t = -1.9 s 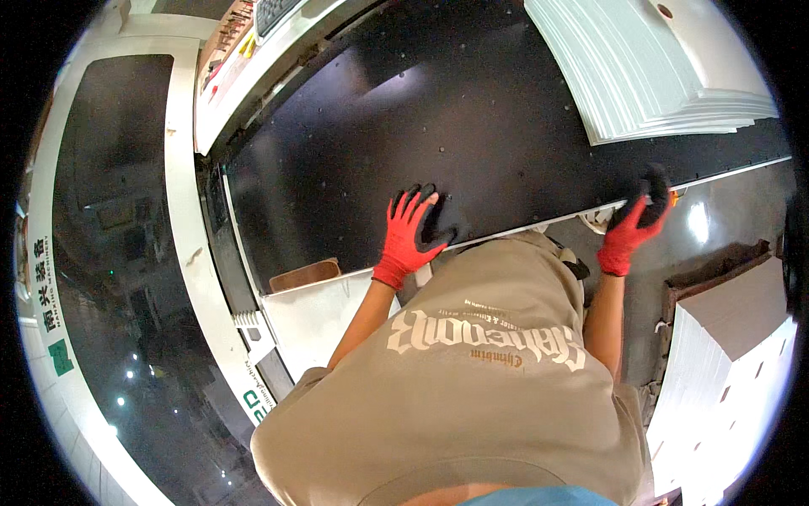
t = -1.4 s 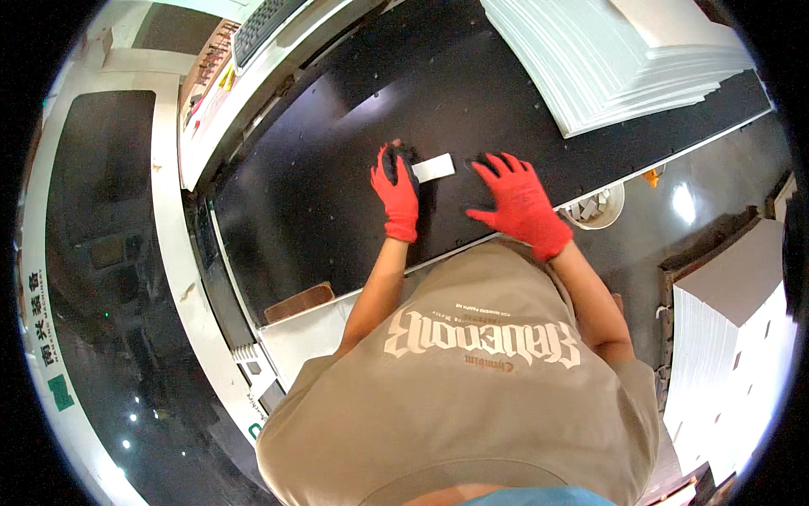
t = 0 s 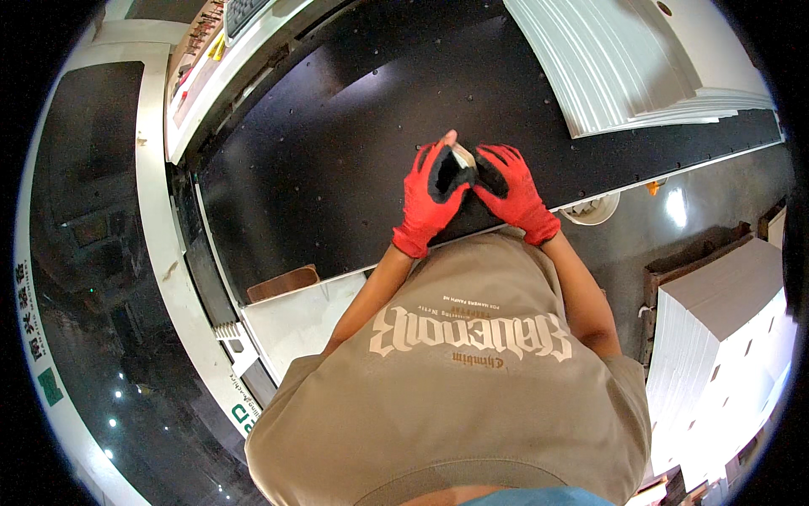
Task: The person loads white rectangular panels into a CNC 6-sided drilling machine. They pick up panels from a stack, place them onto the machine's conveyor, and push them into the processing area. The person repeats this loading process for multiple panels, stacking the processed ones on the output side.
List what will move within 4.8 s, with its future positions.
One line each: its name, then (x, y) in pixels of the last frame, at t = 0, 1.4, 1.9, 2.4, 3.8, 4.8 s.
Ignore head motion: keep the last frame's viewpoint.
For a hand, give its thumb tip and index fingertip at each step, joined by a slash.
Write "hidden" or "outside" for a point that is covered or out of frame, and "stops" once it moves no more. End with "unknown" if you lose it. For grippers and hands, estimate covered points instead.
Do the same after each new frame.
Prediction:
small white rectangular offcut: (463, 156) (639, 233) (682, 282) hidden hidden hidden
left hand: (462, 182)/(447, 136) (520, 212)/(528, 193) (519, 210)/(530, 193) (517, 214)/(528, 196) (478, 206)/(488, 177) (490, 212)/(495, 192)
right hand: (475, 188)/(476, 148) (616, 225)/(634, 219) (667, 265)/(679, 270) (589, 245)/(614, 241) (497, 225)/(470, 174) (494, 243)/(487, 178)

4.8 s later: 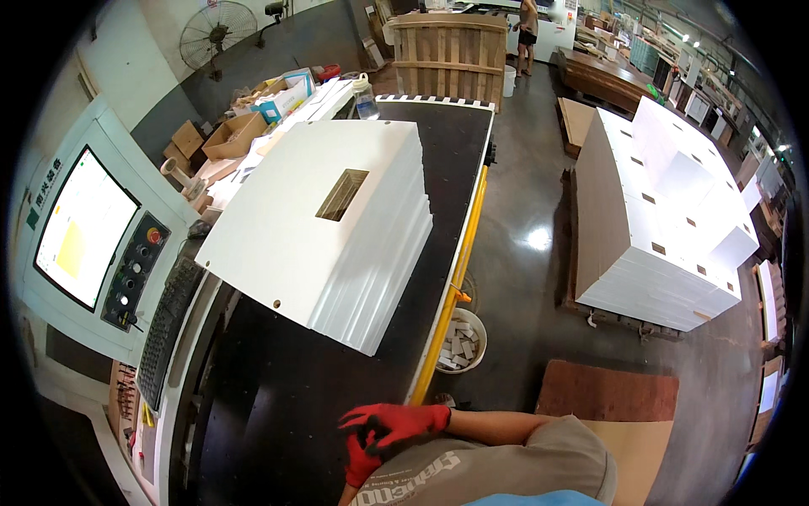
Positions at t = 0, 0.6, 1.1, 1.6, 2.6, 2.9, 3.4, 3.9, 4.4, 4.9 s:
white panel with rectangular cutout: hidden hidden hidden hidden hidden hidden outside outside (256, 424) (255, 431)
white panel with rectangular groove: hidden hidden hidden hidden hidden hidden hidden outside (233, 499) (251, 502)
small white rectangular offcut: hidden hidden hidden hidden hidden hidden outside outside (278, 426) (279, 443)
left hand: (378, 436)/(371, 423) (386, 437)/(375, 416) (387, 426)/(380, 408) (398, 426)/(394, 401) outside/(313, 505) outside outside outside outside outside
right hand: (375, 453)/(338, 427) (376, 450)/(341, 420) (371, 444)/(347, 427) (394, 424)/(371, 404) outside outside (228, 484)/(216, 459) (233, 466)/(217, 440) (306, 372)/(288, 342) (289, 417)/(271, 387)

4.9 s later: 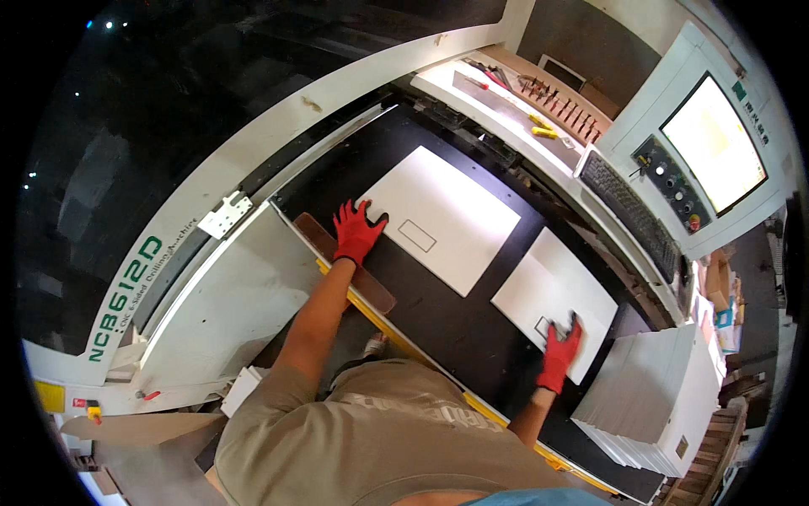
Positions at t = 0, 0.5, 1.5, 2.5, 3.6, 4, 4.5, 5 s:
white panel with rectangular cutout: (555, 301) (542, 289) stops
white panel with rectangular groove: (440, 218) (429, 232) (426, 225) (451, 212) (429, 220) (412, 200) (404, 197) (411, 157)
plain white panel: (241, 391) (241, 391) (241, 391) (248, 409) (232, 402) (261, 307) (346, 203) (375, 127)
left hand: (385, 221)/(366, 200) (342, 221)/(338, 211) (338, 413)/(326, 420) (308, 401)/(285, 401) (270, 428)/(270, 425) (280, 359)/(280, 342) (382, 237)/(357, 230) (388, 189)/(349, 176)
right hand: (545, 327)/(571, 316) (457, 308)/(474, 280) (472, 288)/(478, 265) (491, 285)/(504, 260) (476, 284)/(489, 264) (475, 253)/(483, 237) (430, 265)/(444, 239) (406, 221)/(421, 199)

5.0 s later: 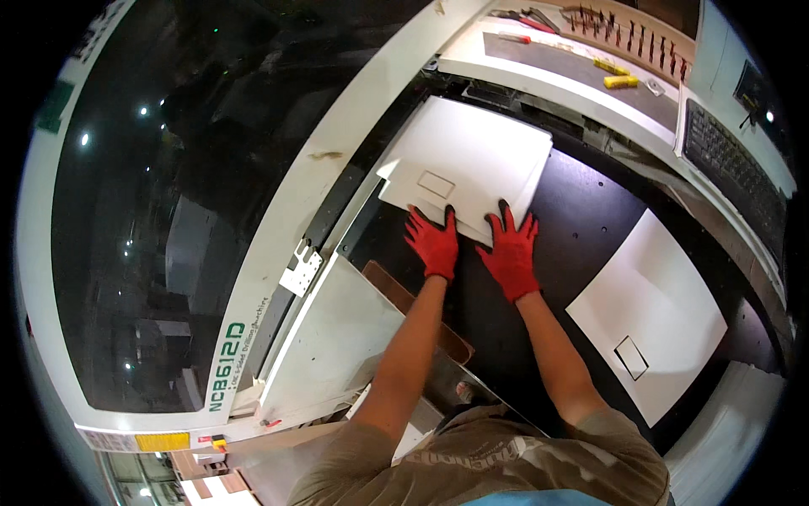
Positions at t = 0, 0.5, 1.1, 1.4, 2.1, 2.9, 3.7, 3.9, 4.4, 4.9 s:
white panel with rectangular groove: (468, 164) (446, 126) (435, 131) (436, 130) (441, 123) (442, 122) (443, 122) (441, 120) (442, 123) (449, 121)
plain white panel: (398, 158) (506, 109) hidden hidden hidden hidden hidden hidden hidden hidden
left hand: (453, 210)/(407, 206) (430, 154)/(387, 142) (414, 145)/(381, 141) (418, 144)/(382, 136) (421, 147)/(386, 135) (434, 156)/(394, 140) (435, 156)/(399, 142) unknown
right hand: (481, 246)/(492, 216) (450, 180)/(459, 145) (439, 173)/(455, 133) (439, 172)/(463, 134) (438, 174)/(454, 139) (445, 176)/(463, 141) (443, 176)/(465, 144) (443, 178)/(465, 143) (443, 176)/(464, 143) (443, 169)/(468, 146)

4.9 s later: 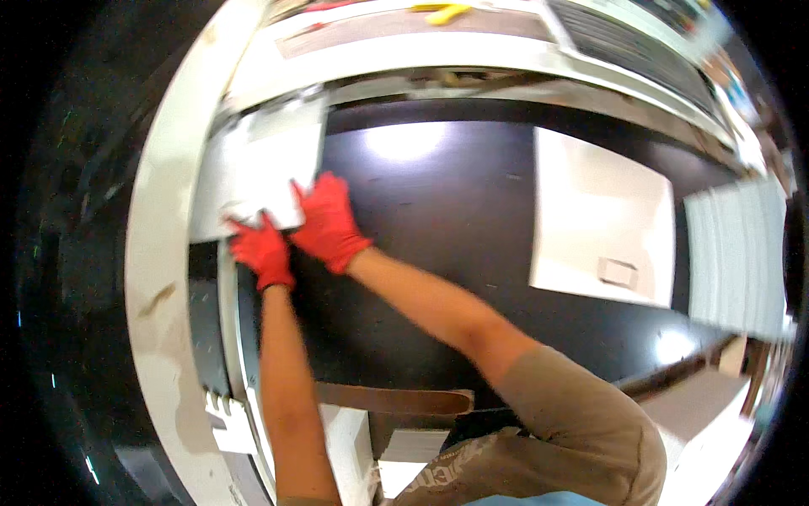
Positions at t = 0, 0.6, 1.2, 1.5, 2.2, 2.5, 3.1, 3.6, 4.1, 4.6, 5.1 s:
white panel with rectangular cutout: (603, 221) (603, 221) (603, 221) (603, 221) (603, 221) (608, 226) (625, 280) (726, 262) hidden (783, 240) (787, 249)
left hand: (263, 212)/(222, 215) (326, 253)/(285, 236) (324, 238)/(291, 224) (318, 232)/(289, 224) (463, 239)/(438, 211) (534, 242)/(508, 206) (548, 270)/(552, 259) (709, 392)/(708, 270) (574, 344)/(586, 296) (576, 343)/(588, 305) (577, 341)/(589, 305)
right hand: (285, 224)/(297, 180) (463, 354)/(460, 319) (578, 283)/(600, 250) (590, 266)/(600, 241) (675, 361)/(679, 365) (623, 318)/(649, 301) (605, 367)/(645, 337) (689, 370)/(695, 363) (775, 348)/(780, 332) (775, 277)/(775, 286) (771, 313)/(774, 317)

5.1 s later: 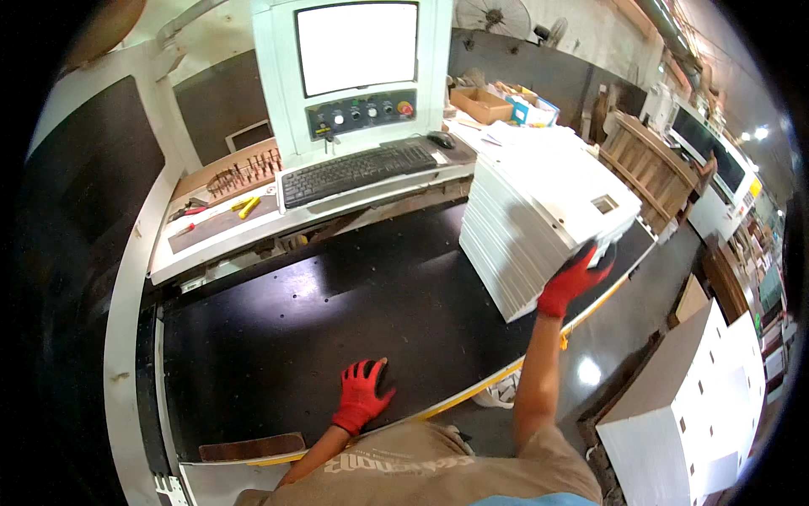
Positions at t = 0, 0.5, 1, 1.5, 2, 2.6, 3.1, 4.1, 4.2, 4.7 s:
left hand: (394, 391)/(384, 361) (363, 385)/(357, 368) (372, 378)/(369, 370) (381, 371)/(382, 360) (382, 365)/(378, 354) (381, 363)/(380, 353) (384, 361)/(380, 349) (383, 362)/(384, 352) stops
right hand: (591, 247)/(610, 245) (359, 392)/(348, 360) (361, 389)/(350, 364) (370, 372)/(364, 352) (377, 363)/(373, 344) (376, 363)/(368, 348) (381, 362)/(375, 350) (372, 365)/(367, 349) (376, 365)/(367, 349) (373, 373)/(361, 350)

